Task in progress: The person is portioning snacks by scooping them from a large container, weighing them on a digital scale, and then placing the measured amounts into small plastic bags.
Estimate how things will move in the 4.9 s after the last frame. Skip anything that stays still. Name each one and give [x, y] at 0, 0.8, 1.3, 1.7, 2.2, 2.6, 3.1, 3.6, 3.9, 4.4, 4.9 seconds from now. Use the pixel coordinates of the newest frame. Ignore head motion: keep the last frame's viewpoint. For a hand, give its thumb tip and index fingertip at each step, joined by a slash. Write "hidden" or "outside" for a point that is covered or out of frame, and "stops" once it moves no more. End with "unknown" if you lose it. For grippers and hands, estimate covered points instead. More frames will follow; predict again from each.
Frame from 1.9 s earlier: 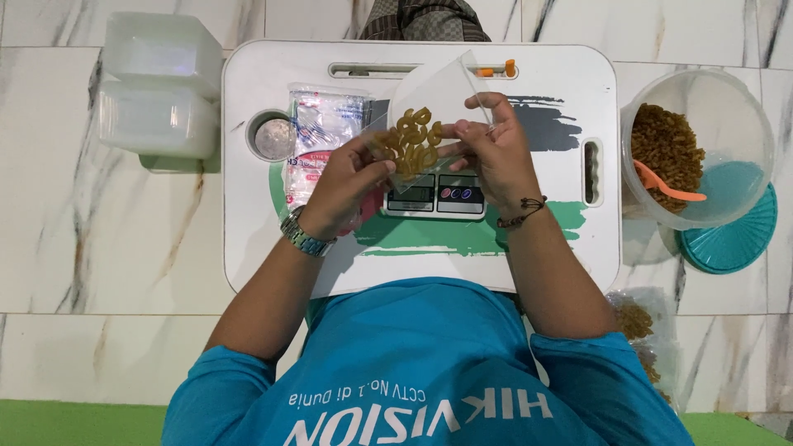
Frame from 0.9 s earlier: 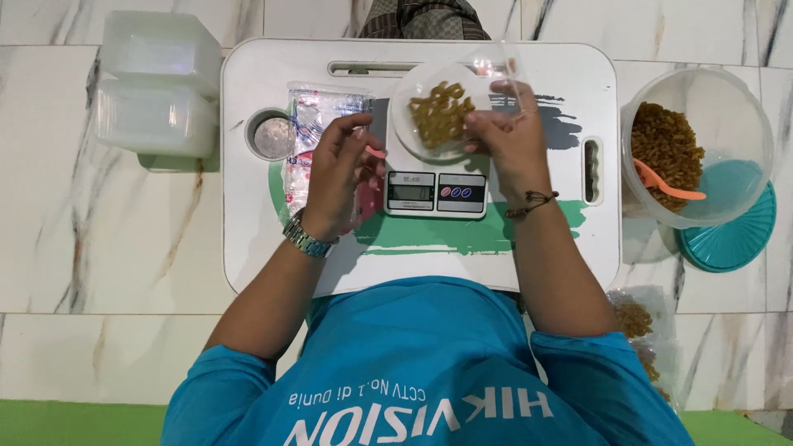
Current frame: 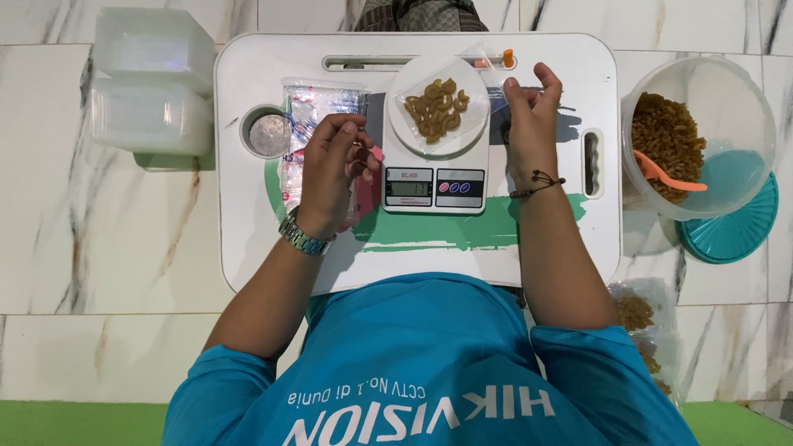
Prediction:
small clear bag of snacks: [446, 104] [427, 136] [400, 173] [394, 191] [395, 156] [602, 192] [661, 362] [632, 359] [628, 360] [628, 360] hidden
left hand: [350, 126]/[364, 120] [377, 133]/[365, 107] [389, 153]/[394, 151] [390, 148]/[399, 149] [408, 178]/[397, 152] [387, 151]/[398, 134] [378, 146]/[387, 125] [388, 151]/[390, 130] [384, 150]/[392, 137] [348, 137]/[315, 95] [326, 141]/[302, 82]
right hand: [514, 83]/[537, 66] [467, 120]/[478, 97] [414, 159]/[413, 151] [420, 146]/[418, 139] [432, 166]/[434, 123] [645, 204]/[678, 164] [697, 374]/[695, 363] [661, 377]/[652, 382] [669, 380]/[670, 400] [699, 172]/[718, 174] [378, 185]/[377, 168]

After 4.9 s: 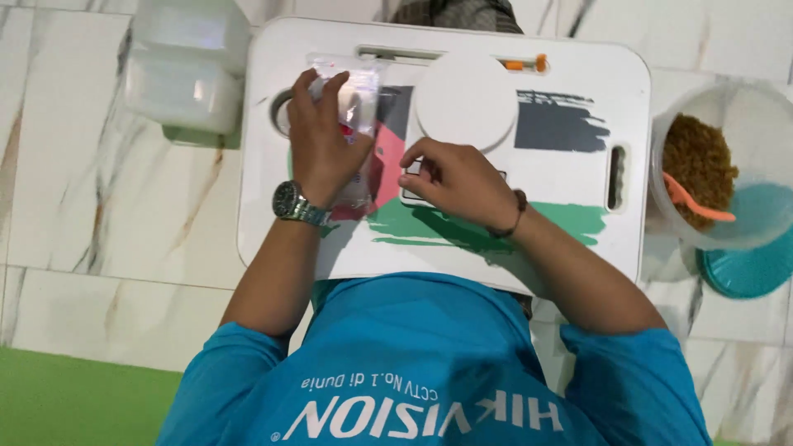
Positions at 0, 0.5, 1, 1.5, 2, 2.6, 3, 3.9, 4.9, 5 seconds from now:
small clear bag of snacks: hidden hidden hidden hidden hidden [420, 162] [368, 141] [338, 123] [416, 112] [415, 112]
printed pack of plastic bags: [344, 128] [426, 145] [505, 101] [502, 103] [513, 99] [522, 91] [511, 95] [353, 110] stops
left hand: [360, 135]/[345, 73] [410, 169]/[407, 94] [424, 164]/[432, 149] [417, 160]/[437, 123] [418, 157]/[441, 143] [408, 153]/[410, 161] [340, 116]/[346, 111] [343, 113]/[342, 113] [428, 174]/[415, 172] [431, 177]/[416, 175]
right hand: [408, 184]/[408, 166] [420, 188]/[447, 108] [535, 117]/[497, 81] [495, 138]/[484, 87] [514, 125]/[498, 88] [554, 101]/[518, 71] [554, 98]/[506, 78] [462, 128]/[455, 102] [425, 169]/[425, 154] [430, 168]/[426, 157]

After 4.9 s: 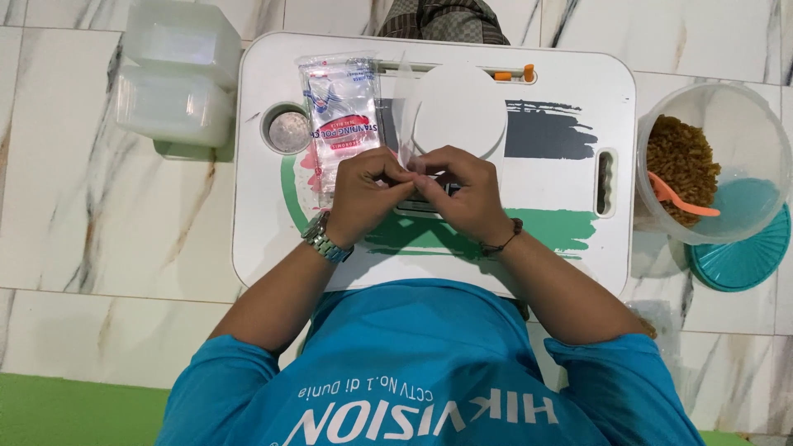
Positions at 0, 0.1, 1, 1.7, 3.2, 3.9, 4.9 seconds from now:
small clear bag of snacks: [405, 121] [404, 122] [429, 135] [431, 126] [419, 172] [424, 144] [374, 158]
left hand: [419, 182]/[407, 180] [422, 185]/[408, 183] [411, 172]/[402, 178] [425, 186]/[416, 152] [440, 181]/[426, 136] [400, 156]/[394, 103] [381, 183]/[373, 117]
right hand: [416, 177]/[415, 163] [420, 176]/[416, 165] [412, 174]/[422, 182] [423, 170]/[418, 167] [418, 179]/[412, 163] [433, 166]/[435, 120] [592, 87]/[591, 70]

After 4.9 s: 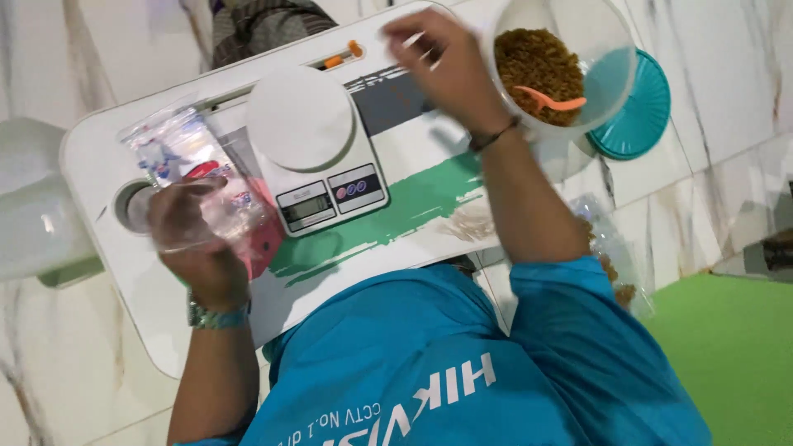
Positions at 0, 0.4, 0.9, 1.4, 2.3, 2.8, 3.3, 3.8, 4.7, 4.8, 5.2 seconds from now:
small clear bag of snacks: [204, 223] [191, 220] [198, 220] [194, 220] [204, 230] [226, 235] [225, 242] [216, 244] [224, 242] [224, 243] [228, 239]
orange plastic scoop: [546, 100] [532, 92] [512, 78] [514, 67] [516, 26] [228, 129] [47, 227] [383, 15] [500, 70] [500, 65] [510, 59]
left hand: [218, 247]/[188, 182] [134, 241]/[186, 158] [139, 237]/[188, 158] [138, 234]/[183, 158] [143, 216]/[157, 146] [175, 209]/[227, 149] [152, 205]/[211, 165] [137, 216]/[204, 150] [132, 214]/[194, 150] [131, 216]/[194, 151] [144, 211]/[198, 149]
right hand: [395, 50]/[385, 35] [546, 107]/[555, 103] [538, 80]/[540, 95] [543, 75]/[547, 83] [567, 31]/[570, 39] [347, 61]/[339, 56] [229, 113]/[207, 114] [484, 15]/outside [531, 84]/[529, 92] [530, 80]/[528, 91] [543, 76]/[538, 88]

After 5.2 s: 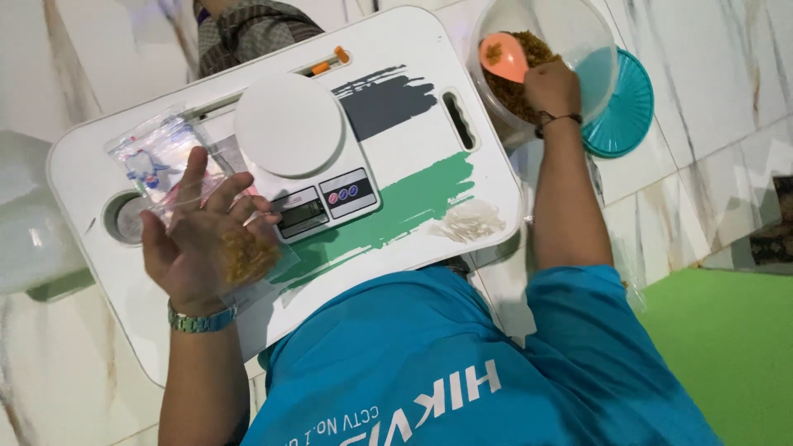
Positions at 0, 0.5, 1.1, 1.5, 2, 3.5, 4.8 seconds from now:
small clear bag of snacks: [233, 242] [252, 238] [250, 236] [216, 252] [230, 246] [272, 177] [301, 120]
orange plastic scoop: [507, 58] [317, 56] [189, 115] [493, 27] [514, 108] stops
left hand: [148, 216]/[201, 152] [166, 208]/[219, 152] [156, 216]/[218, 155] [126, 231]/[188, 159] [133, 226]/[194, 160] [273, 215]/[265, 200] [214, 198]/[214, 182]
right hand: [538, 75]/[533, 87] [407, 46]/[398, 31] [310, 91]/[284, 68] [530, 58]/[520, 39] [514, 48]/[513, 34] [268, 189]/[267, 186] [324, 103]/[337, 76]

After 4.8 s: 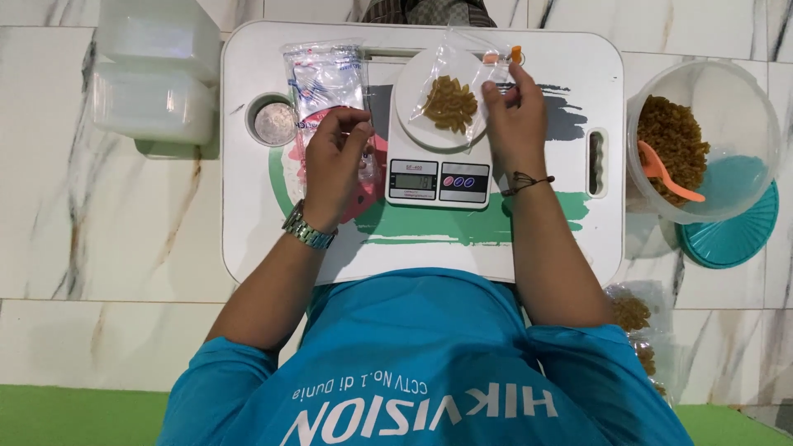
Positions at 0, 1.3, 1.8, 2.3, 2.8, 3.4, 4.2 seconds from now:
small clear bag of snacks: [456, 94] [487, 80] [413, 118] [414, 120] [414, 136] [400, 138] [721, 320]
left hand: [365, 129]/[368, 115] [376, 139]/[379, 122] [400, 136]/[388, 157] [399, 153]/[389, 95] [403, 166]/[403, 113] [402, 140]/[388, 110] [401, 158]/[408, 122]
right hand: [489, 87]/[510, 68] [486, 99]/[504, 84] [456, 116]/[463, 102] [469, 107]/[462, 92] [469, 104]/[466, 100] [447, 138]/[454, 96] [763, 326]/[762, 294]

